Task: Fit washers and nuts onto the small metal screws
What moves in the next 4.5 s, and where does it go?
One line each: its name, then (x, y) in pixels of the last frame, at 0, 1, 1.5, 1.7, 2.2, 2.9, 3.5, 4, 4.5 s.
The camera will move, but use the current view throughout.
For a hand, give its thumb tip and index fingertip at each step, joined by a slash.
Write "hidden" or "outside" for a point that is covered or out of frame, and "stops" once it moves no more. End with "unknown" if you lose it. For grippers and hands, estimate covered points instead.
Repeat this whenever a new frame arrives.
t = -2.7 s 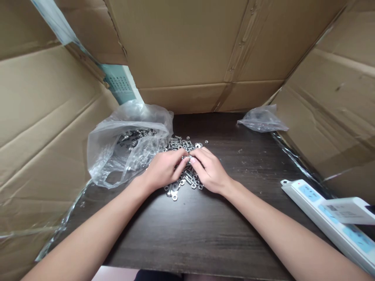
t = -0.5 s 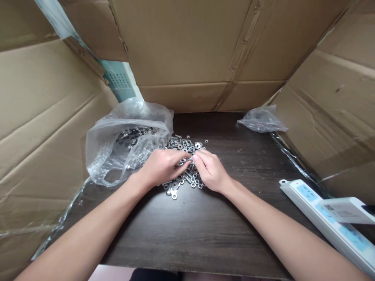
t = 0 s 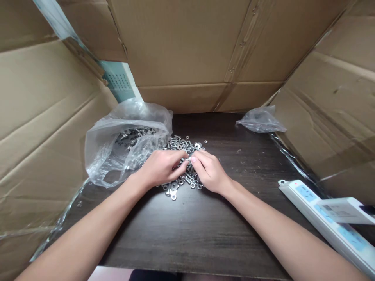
right hand: (192, 157)/(199, 168) (193, 157)/(191, 159) (193, 155)/(195, 165) (193, 155)/(194, 164) (194, 154)/(198, 165) (192, 158)/(195, 167) (193, 159)/(193, 164) (193, 157)/(194, 164) (191, 159)/(195, 168)

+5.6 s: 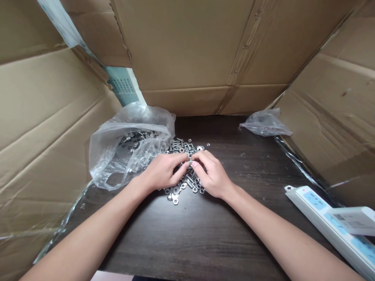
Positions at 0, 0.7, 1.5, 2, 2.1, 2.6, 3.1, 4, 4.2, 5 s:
right hand: (194, 162)/(194, 167) (193, 163)/(193, 169) (193, 164)/(189, 162) (191, 165)/(189, 166) (191, 164)/(189, 167) (192, 164)/(191, 169) (195, 161)/(199, 172) (195, 160)/(197, 170) (194, 160)/(200, 172) (194, 162)/(194, 169)

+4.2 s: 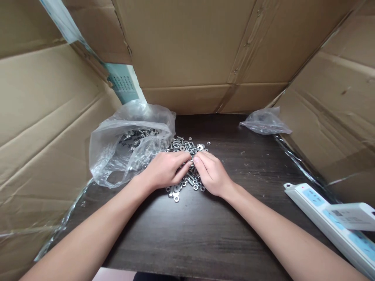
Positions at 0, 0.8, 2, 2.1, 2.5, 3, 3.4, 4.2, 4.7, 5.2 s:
left hand: (190, 163)/(186, 166) (191, 161)/(183, 170) (192, 163)/(190, 163) (191, 163)/(189, 165) (191, 163)/(189, 165) (191, 162)/(187, 166) (191, 163)/(192, 162) (191, 163)/(186, 167) (191, 162)/(189, 164) (190, 161)/(191, 161)

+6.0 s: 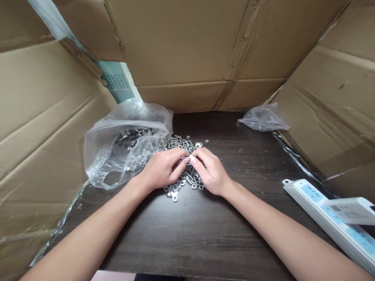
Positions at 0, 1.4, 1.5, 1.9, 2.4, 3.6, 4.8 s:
left hand: (188, 160)/(188, 160) (186, 160)/(182, 165) (185, 160)/(182, 165) (186, 160)/(185, 162) stops

